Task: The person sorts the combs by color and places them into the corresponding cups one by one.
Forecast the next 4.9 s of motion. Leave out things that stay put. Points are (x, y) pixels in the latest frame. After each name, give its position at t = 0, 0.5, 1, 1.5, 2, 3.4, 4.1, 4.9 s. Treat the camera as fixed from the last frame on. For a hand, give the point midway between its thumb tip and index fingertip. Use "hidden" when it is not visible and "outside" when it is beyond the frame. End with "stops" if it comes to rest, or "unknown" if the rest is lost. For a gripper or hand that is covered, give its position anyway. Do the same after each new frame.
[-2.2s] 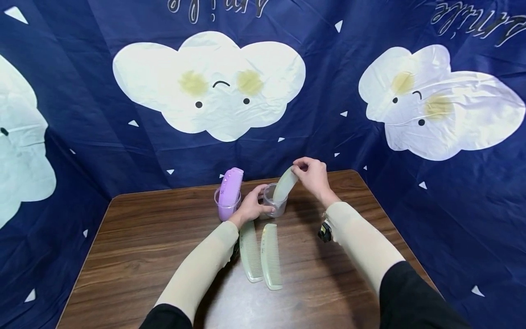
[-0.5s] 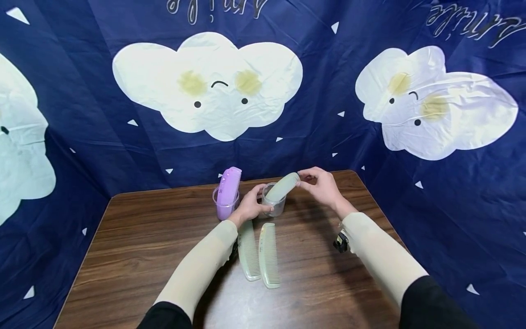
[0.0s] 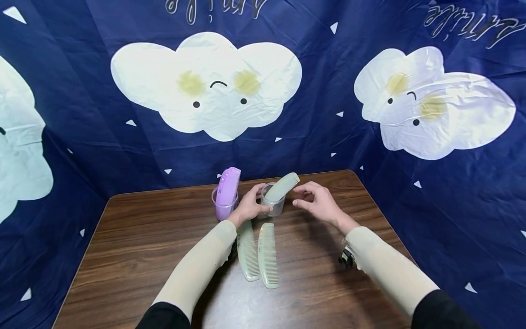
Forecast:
right hand: (287, 198) (276, 224) (271, 229) (267, 231) (262, 230) (260, 236) (264, 232) (269, 229)

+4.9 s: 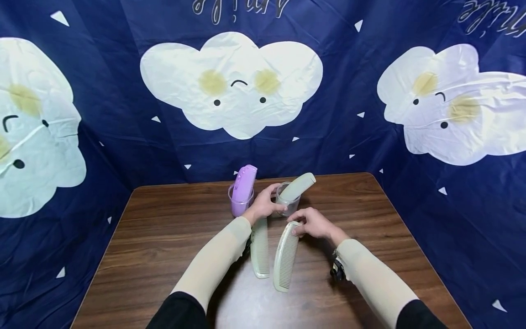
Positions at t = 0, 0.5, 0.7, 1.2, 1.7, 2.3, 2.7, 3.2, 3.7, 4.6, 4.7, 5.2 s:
pale green comb with yellow markings: (285, 256) (287, 254) (287, 252) (290, 248) (290, 238) (295, 222) (297, 204) (297, 198) (298, 189) (302, 176) (302, 178) (299, 180)
right hand: (284, 228) (286, 226) (287, 224) (289, 220) (292, 214) (298, 199) (303, 185) (305, 179) (310, 169) (315, 160) (315, 160) (309, 162)

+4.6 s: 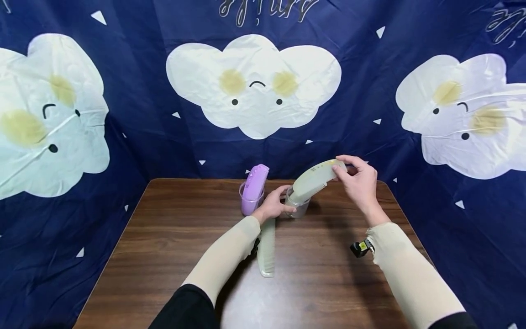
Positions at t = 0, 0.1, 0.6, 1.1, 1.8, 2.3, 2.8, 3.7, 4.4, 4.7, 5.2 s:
pale green comb with yellow markings: (315, 178) (315, 180) (312, 182) (308, 185) stops
right hand: (329, 163) (329, 163) (322, 165) (316, 168) (310, 174) (309, 176) (311, 175) (296, 199) (281, 219) (277, 226) (272, 234)

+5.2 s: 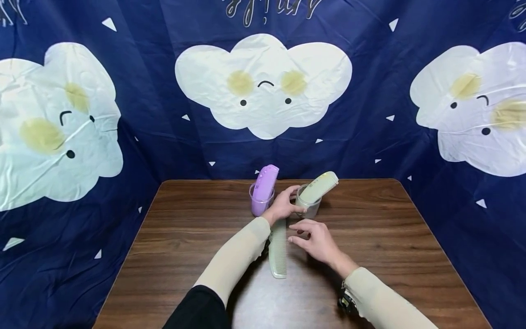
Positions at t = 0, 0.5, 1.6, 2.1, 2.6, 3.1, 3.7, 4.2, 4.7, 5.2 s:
pale green comb: (278, 248) (278, 248) (276, 247) (277, 247) (278, 247) (279, 247) (285, 242) (291, 238) stops
right hand: (283, 235) (277, 248) (267, 266) (267, 269) (270, 267) (275, 267) (285, 261) (290, 261) (292, 257) (297, 250)

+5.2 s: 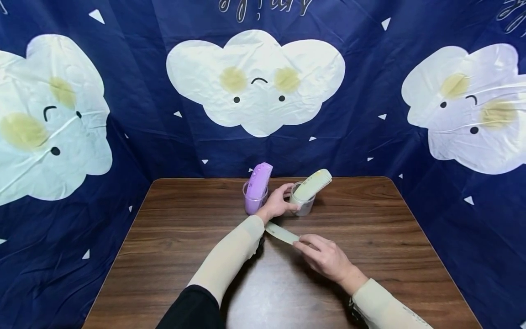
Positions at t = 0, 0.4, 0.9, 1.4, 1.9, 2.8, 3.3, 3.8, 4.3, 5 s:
pale green comb: (287, 236) (288, 234) (296, 229) (302, 221) (308, 214) (313, 197) (318, 186) (319, 182) (319, 182) (313, 185)
right hand: (291, 248) (297, 238) (304, 227) (311, 216) (319, 205) (330, 186) (337, 175) (338, 172) (336, 171) (325, 171)

